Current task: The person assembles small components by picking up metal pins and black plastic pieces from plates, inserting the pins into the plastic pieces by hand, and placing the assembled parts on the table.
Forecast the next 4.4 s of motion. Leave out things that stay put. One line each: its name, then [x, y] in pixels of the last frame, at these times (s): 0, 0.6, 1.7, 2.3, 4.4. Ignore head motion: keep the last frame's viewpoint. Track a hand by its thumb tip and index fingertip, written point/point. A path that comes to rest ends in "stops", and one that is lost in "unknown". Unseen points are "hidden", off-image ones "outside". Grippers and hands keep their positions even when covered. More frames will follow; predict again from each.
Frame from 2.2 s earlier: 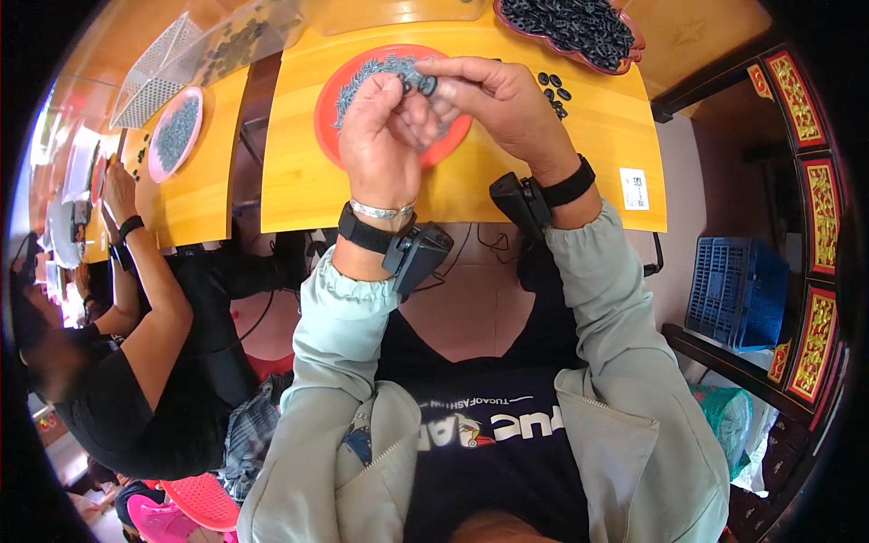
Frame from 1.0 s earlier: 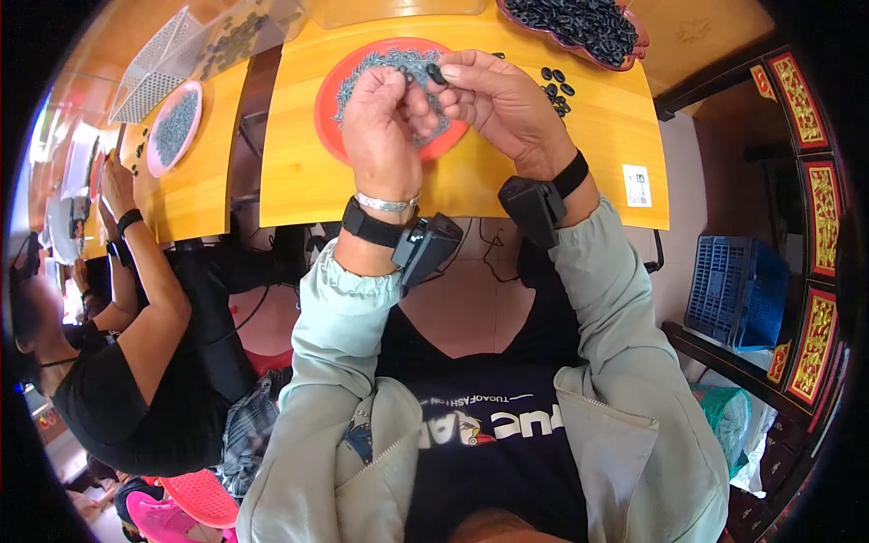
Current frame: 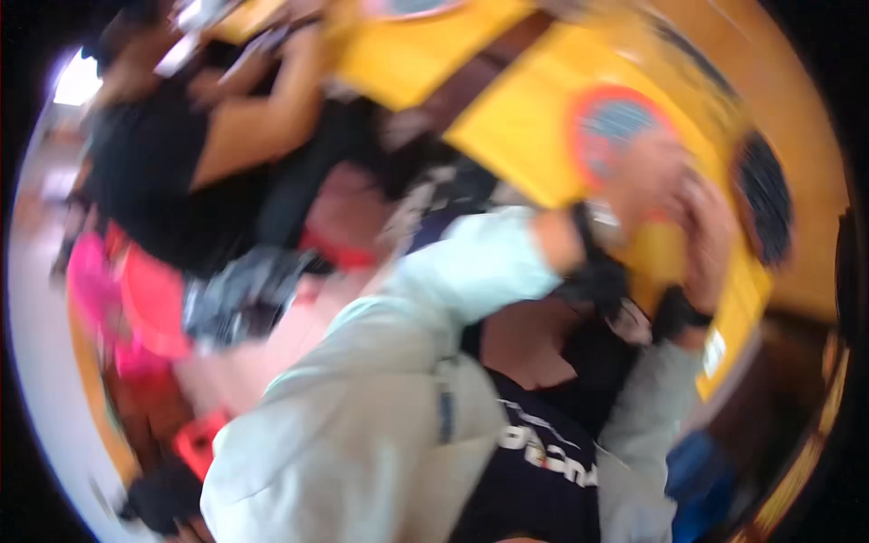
black oval plastic shell: [698, 159] [715, 157] [714, 173] [705, 174] [686, 170]
left hand: [684, 171]/[677, 172] [655, 134]/[656, 140] [675, 144]/[676, 154] [689, 162]/[687, 173] [663, 157]/[659, 162]
right hand: [694, 187]/[681, 166] [720, 173]/[710, 162] [720, 185]/[711, 181] [712, 187]/[700, 183] [692, 179]/[683, 183]

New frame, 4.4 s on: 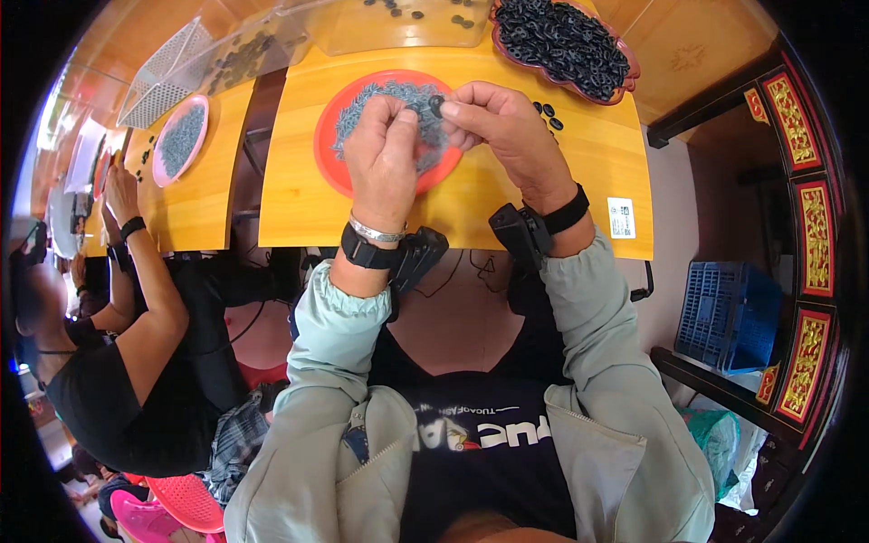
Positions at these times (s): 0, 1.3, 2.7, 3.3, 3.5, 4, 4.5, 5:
black oval plastic shell: [437, 105] [434, 112] [421, 139] hidden hidden hidden hidden hidden
small black plastic insert: hidden hidden hidden [515, 164] [515, 164] [512, 157] [461, 114] [421, 126]
left hand: [408, 116]/[411, 122] [416, 111]/[453, 94] [380, 109]/[408, 97] [224, 127]/[247, 109] [230, 125]/[256, 107] [283, 107]/[318, 97] [363, 103]/[392, 112] [417, 131]/[424, 143]
right hand: [447, 107]/[446, 117] [450, 114]/[432, 116] [433, 132]/[434, 146] [459, 18]/[469, 27] [540, 101]/[544, 98] [525, 155]/[522, 151] [478, 112]/[476, 110] [435, 124]/[431, 124]

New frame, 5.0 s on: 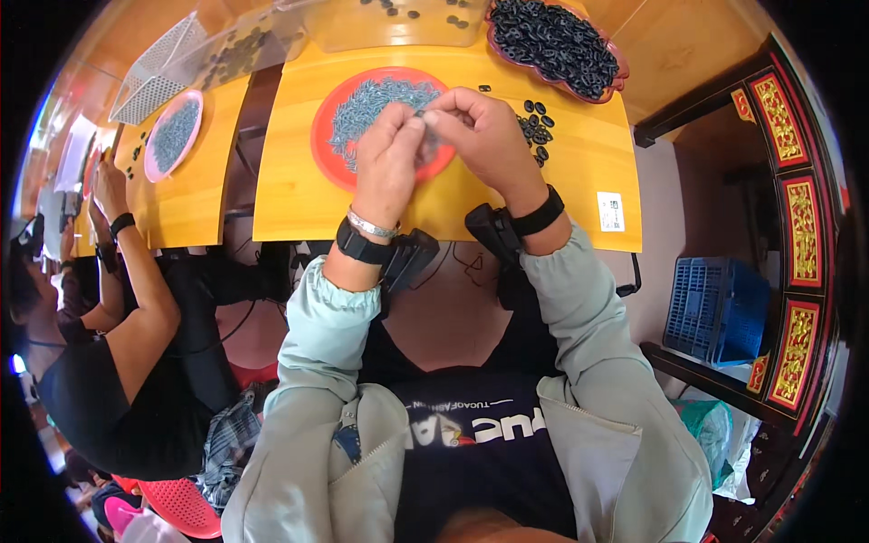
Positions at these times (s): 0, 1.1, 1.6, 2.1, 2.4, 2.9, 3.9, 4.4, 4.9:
small metal pin: hidden hidden [402, 132] [407, 110] [403, 116] [404, 119] [401, 122] [403, 114] [411, 104]
left hand: [414, 124]/[422, 135] [342, 100]/[352, 111] [354, 102]/[365, 113] [367, 105]/[378, 119] [369, 105]/[380, 116] [356, 106]/[370, 112] unknown
right hand: [433, 117]/[428, 117] [418, 149]/[423, 139] [410, 125]/[415, 123] [410, 108]/[409, 119] [410, 115]/[412, 121] [411, 121]/[411, 117] [406, 120]/[408, 117] [409, 115]/[402, 108] [420, 104]/[419, 104]

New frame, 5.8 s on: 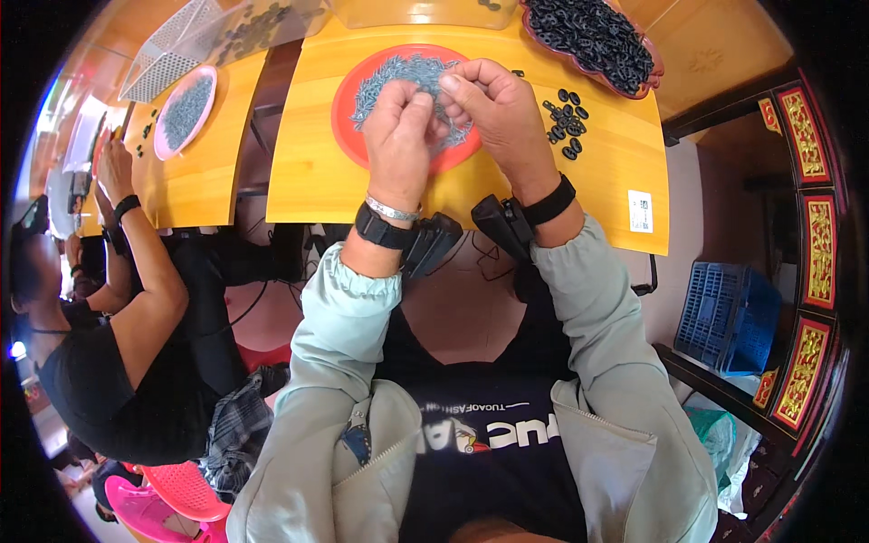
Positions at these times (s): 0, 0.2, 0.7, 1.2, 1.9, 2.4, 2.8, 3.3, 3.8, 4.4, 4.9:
small black plastic insert: hidden hidden hidden [414, 94] hidden hidden hidden [432, 97] [410, 93] [417, 98] hidden
small metal pin: [437, 83] [434, 84] [427, 90] [417, 93] hidden hidden hidden hidden hidden hidden hidden
black oval plastic shell: hidden hidden hidden hidden hidden hidden [541, 83] [465, 103] [449, 106] [442, 113] [439, 119]
left hand: [423, 96]/[429, 99] [425, 95]/[430, 101] [424, 97]/[428, 106] [416, 99]/[425, 112] [376, 90]/[384, 100] [391, 90]/[400, 101] [411, 99]/[420, 109] [420, 98]/[437, 108] [402, 96]/[411, 98] [404, 94]/[415, 101] [413, 99]/[419, 105]
right hand: [447, 81]/[440, 82] [444, 82]/[438, 83] [437, 88]/[433, 90] [429, 92]/[427, 97] [587, 106]/[589, 102] [574, 107]/[572, 100] [548, 91]/[545, 82] [474, 109]/[457, 89] [466, 109]/[449, 95] [454, 113]/[435, 103] [452, 114]/[439, 111]

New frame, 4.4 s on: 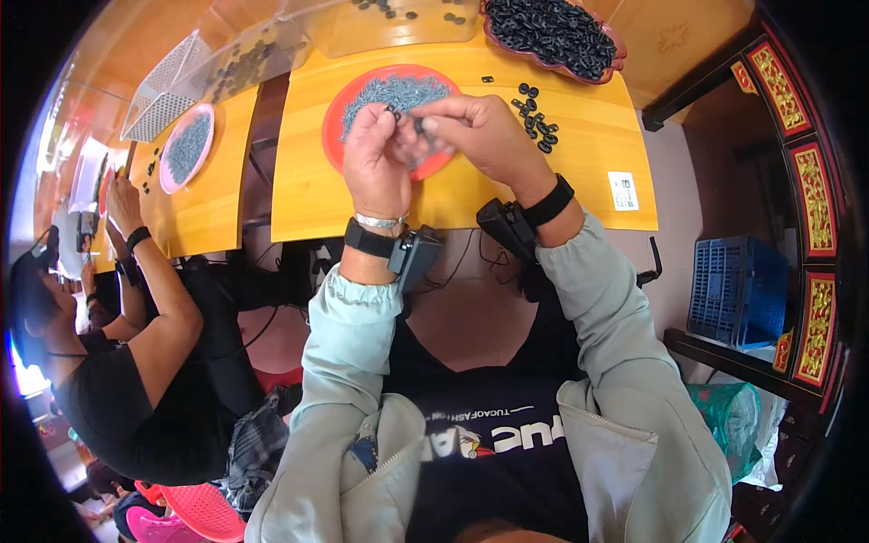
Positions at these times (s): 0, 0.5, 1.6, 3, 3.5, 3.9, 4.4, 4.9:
black oval plastic shell: [418, 125] [416, 130] [425, 125] [425, 118] [421, 121] [433, 114] [435, 106] [433, 114]
left hand: [382, 112]/[393, 117] [391, 116]/[397, 120] [383, 116]/[396, 123] [383, 117]/[397, 122] [381, 117]/[396, 123] [376, 116]/[392, 123] [402, 122]/[409, 132] [409, 125]/[413, 135]
right hand: [429, 123]/[411, 117] [426, 124]/[415, 123] [436, 120]/[424, 121] [432, 126]/[422, 111] [431, 124]/[425, 115] [444, 113]/[437, 125] [450, 103]/[443, 117] [443, 112]/[439, 119]

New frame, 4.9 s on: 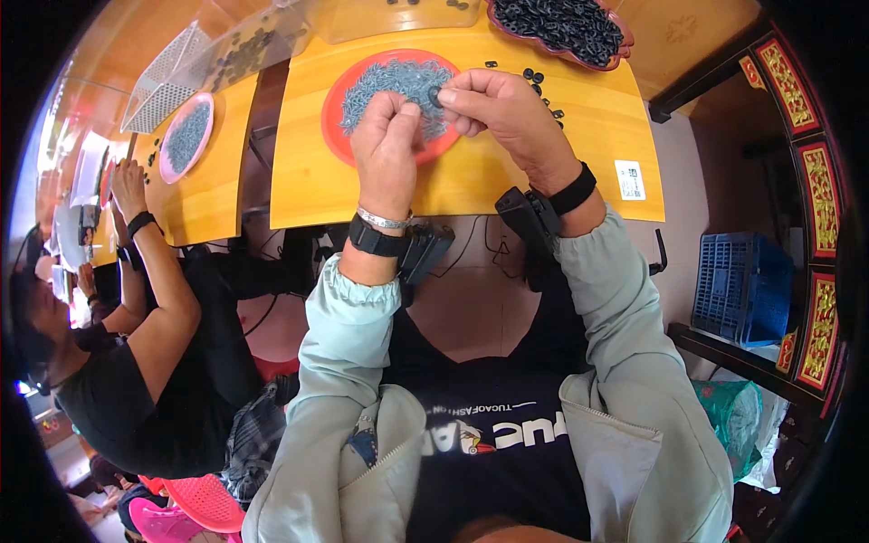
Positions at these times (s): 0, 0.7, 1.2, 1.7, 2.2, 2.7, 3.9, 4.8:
black oval plastic shell: [436, 96] [435, 98] [429, 102] [435, 102] [435, 101] [442, 89] [439, 85] [407, 80]
left hand: [411, 107]/[416, 118] [410, 109]/[415, 119] [416, 110]/[422, 120] [421, 109]/[426, 114] [425, 105]/[429, 102] [428, 87]/[462, 71] [412, 77]/[449, 68] [376, 79]/[417, 62]
right hand: [446, 94]/[442, 101] [445, 95]/[441, 103] [440, 101]/[435, 107] [447, 99]/[441, 109] [449, 100]/[442, 111] [463, 87]/[444, 87] [458, 80]/[440, 80] [428, 75]/[415, 91]

